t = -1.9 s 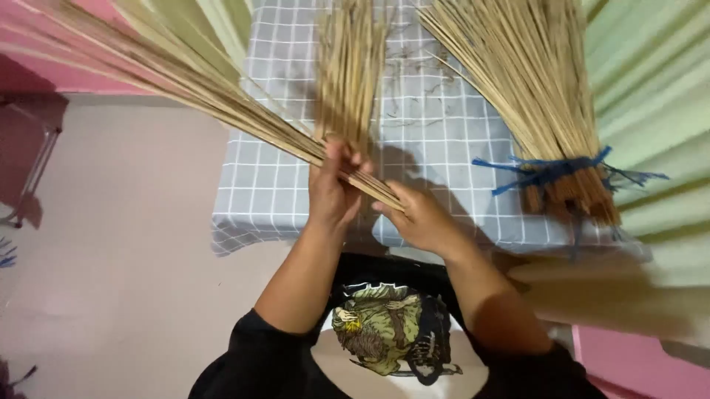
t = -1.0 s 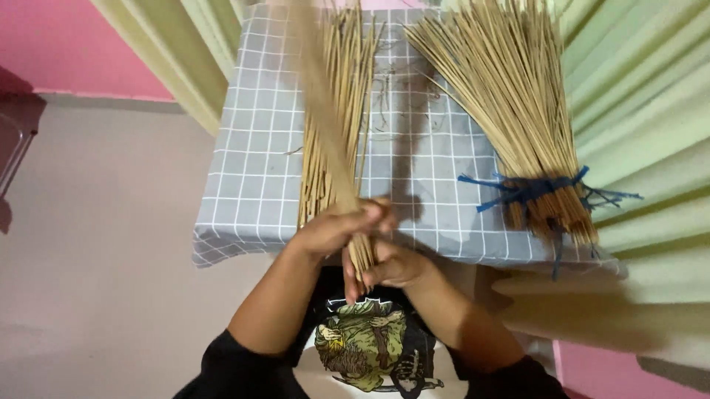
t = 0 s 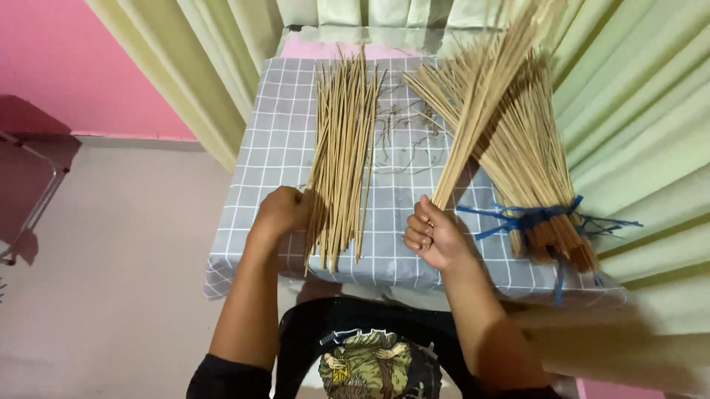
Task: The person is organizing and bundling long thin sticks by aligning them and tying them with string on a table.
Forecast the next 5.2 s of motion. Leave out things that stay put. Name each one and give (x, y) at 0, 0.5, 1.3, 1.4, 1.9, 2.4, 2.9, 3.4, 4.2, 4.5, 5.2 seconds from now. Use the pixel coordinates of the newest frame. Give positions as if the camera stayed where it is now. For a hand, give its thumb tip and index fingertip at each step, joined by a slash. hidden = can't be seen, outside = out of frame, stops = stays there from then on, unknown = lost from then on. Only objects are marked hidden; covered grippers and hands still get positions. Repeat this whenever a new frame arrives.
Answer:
small bundle of thin sticks: (486, 98) (478, 105) (465, 127) (460, 131) (477, 130) (345, 111) (218, 160) (210, 160) (203, 173) (209, 178) (194, 167)
single thin stick: (316, 144) (252, 126) (392, 150) (402, 141) (399, 140) hidden hidden hidden hidden hidden hidden
left hand: (309, 198)/(303, 214) (237, 213)/(237, 220) (366, 231)/(383, 238) (368, 230)/(385, 235) (382, 220)/(373, 187) (402, 192)/(388, 196) (298, 170)/(308, 180) (314, 198)/(327, 221) (327, 211)/(327, 245) (354, 240)/(344, 241) (338, 221)/(330, 234)
right hand: (426, 195)/(430, 220) (423, 196)/(427, 222) (387, 206)/(373, 204) (385, 206)/(371, 203) (383, 224)/(375, 235) (365, 250)/(377, 264) (420, 213)/(398, 203) (356, 253)/(366, 269) (347, 281)/(365, 278) (355, 275)/(375, 285) (356, 271)/(364, 279)

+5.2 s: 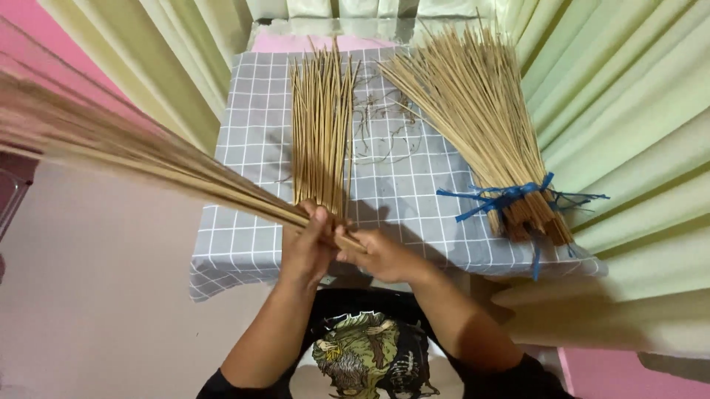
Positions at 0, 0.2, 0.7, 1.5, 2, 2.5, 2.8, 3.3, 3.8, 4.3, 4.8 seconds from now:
small bundle of thin sticks: (166, 166) (165, 179) (332, 116) (426, 90) (417, 95) (446, 100) (465, 84) (409, 66) (215, 104) (183, 173) (245, 140)
single thin stick: hidden hidden hidden (290, 140) (255, 124) (432, 116) (432, 102) hidden hidden hidden hidden
left hand: (318, 208)/(312, 222) (298, 200)/(304, 235) (372, 242)/(340, 260) (294, 201)/(290, 196) (249, 202)/(253, 204) (370, 218)/(372, 220) (367, 204)/(355, 175) (435, 159)/(411, 165) (327, 156)/(337, 192) (312, 194)/(318, 231) (352, 260)/(280, 225)
right hand: (341, 256)/(349, 263) (344, 267)/(347, 263) (342, 284)/(360, 297) (393, 180)/(391, 198) (388, 184)/(386, 200) (380, 191)/(367, 200) (404, 163)/(402, 165) (363, 184)/(371, 185) (370, 218)/(363, 208) (346, 259)/(355, 256) (358, 241)/(368, 246)

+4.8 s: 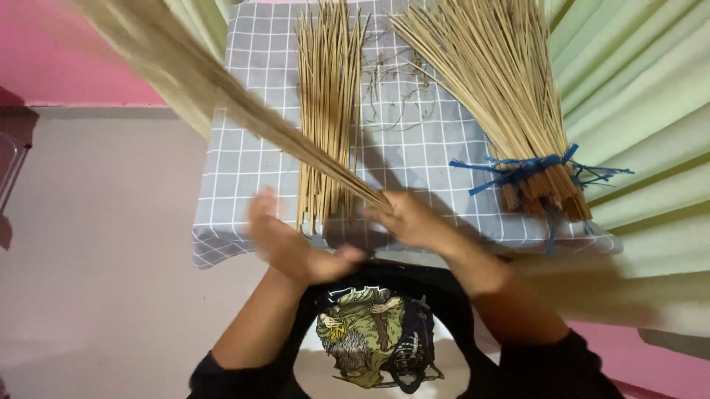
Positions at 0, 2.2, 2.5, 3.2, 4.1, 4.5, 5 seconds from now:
small bundle of thin sticks: (244, 105) (197, 187) (198, 179) (260, 164) (225, 120) (236, 146) (199, 169)
left hand: (362, 243)/(286, 206) (275, 154)/(266, 154) (281, 141)/(270, 143) (333, 149)/(333, 92) (283, 80)/(288, 49) (319, 116)/(327, 62) (327, 116)/(308, 41)

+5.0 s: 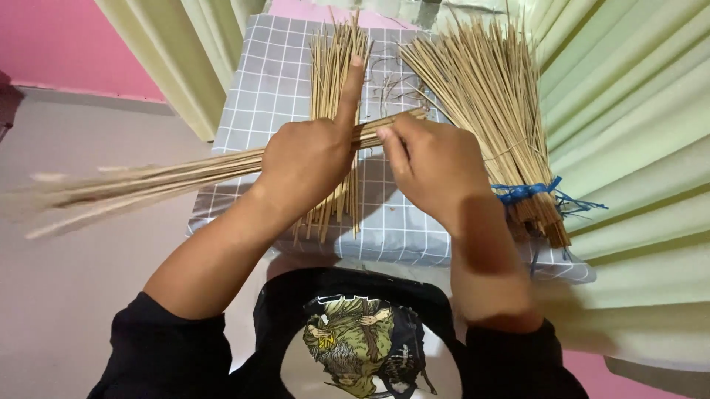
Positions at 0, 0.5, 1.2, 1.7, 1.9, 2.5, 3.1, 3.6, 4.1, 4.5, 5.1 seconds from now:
small bundle of thin sticks: (227, 166) (230, 171) (277, 176) (289, 178) (288, 188) (294, 194) (264, 204) (254, 195) (258, 199) (252, 186) (277, 192)
thin pale string: (361, 139) (391, 161) (361, 197) (350, 171) (352, 175) (365, 195) (394, 221) (385, 219) (385, 225) (371, 198) (396, 223)
left hand: (351, 130)/(347, 61) (373, 139)/(360, 74) (377, 178)/(404, 135) (351, 176)/(380, 126) (358, 181)/(384, 147) (365, 199)/(400, 154) (378, 213)/(400, 183) (367, 201)/(389, 177) (372, 213)/(390, 184) (350, 185)/(363, 167) (375, 218)/(387, 200)
right hand: (389, 128)/(397, 145) (385, 113)/(408, 133) (408, 102)/(399, 89) (425, 165)/(421, 101) (383, 177)/(380, 134) (390, 177)/(372, 185) (410, 181)/(411, 185) (391, 206)/(400, 208) (410, 217)/(404, 220) (397, 212)/(401, 220) (424, 190)/(409, 192)

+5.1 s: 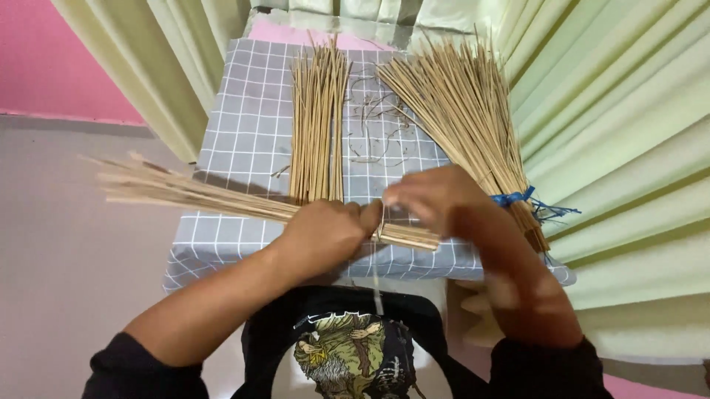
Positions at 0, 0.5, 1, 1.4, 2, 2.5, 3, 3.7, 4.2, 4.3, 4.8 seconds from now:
small bundle of thin sticks: (261, 207) (271, 208) (260, 206) (262, 209) (229, 207) (220, 217) (243, 141) (347, 115) (341, 136) (340, 140) (341, 147)
thin pale string: (378, 233) (376, 241) (363, 215) (376, 229) (347, 201) (347, 192) (383, 214) (402, 229) (373, 225) stops
left hand: (358, 228)/(369, 211) (359, 219)/(370, 201) (353, 212)/(361, 180) (370, 222)/(369, 191) (328, 199)/(339, 180) (325, 199)/(331, 187) (358, 211)/(358, 218) (399, 238)/(404, 226) (369, 229)/(372, 222) (362, 229)/(370, 222) (363, 233)/(369, 223)
right hand: (403, 200)/(390, 203) (394, 195)/(384, 196) (389, 199)/(373, 202) (389, 192)/(383, 200) (370, 241)/(358, 239) (363, 227)/(354, 227) (379, 216)/(374, 219) (415, 227)/(409, 225) (390, 236)/(377, 222) (386, 236)/(375, 224) (385, 223)/(414, 188)

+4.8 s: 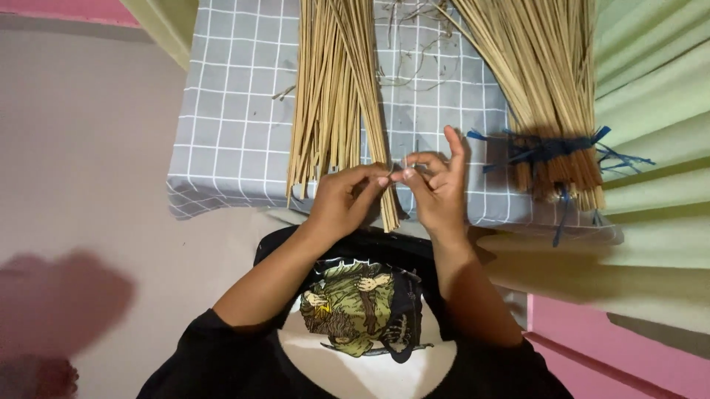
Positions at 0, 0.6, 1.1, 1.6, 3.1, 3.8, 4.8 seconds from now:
small bundle of thin sticks: (363, 72) (360, 80) (362, 80) (365, 84) (367, 59) (645, 1) (562, 32)
thin pale string: (393, 175) (390, 181) (383, 180) (388, 181) (388, 172) (614, 123) (565, 119)
left hand: (382, 181)/(390, 170) (386, 186)/(389, 184) (375, 185)/(386, 172) (377, 182)/(395, 175) (375, 181)/(379, 167) (357, 183)/(361, 165) (352, 184)/(357, 172)
right hand: (409, 170)/(448, 129) (390, 184)/(391, 173) (398, 183)/(389, 185) (397, 182)/(389, 179) (385, 216)/(399, 176) (604, 147)/(623, 111) (581, 150)/(618, 111)

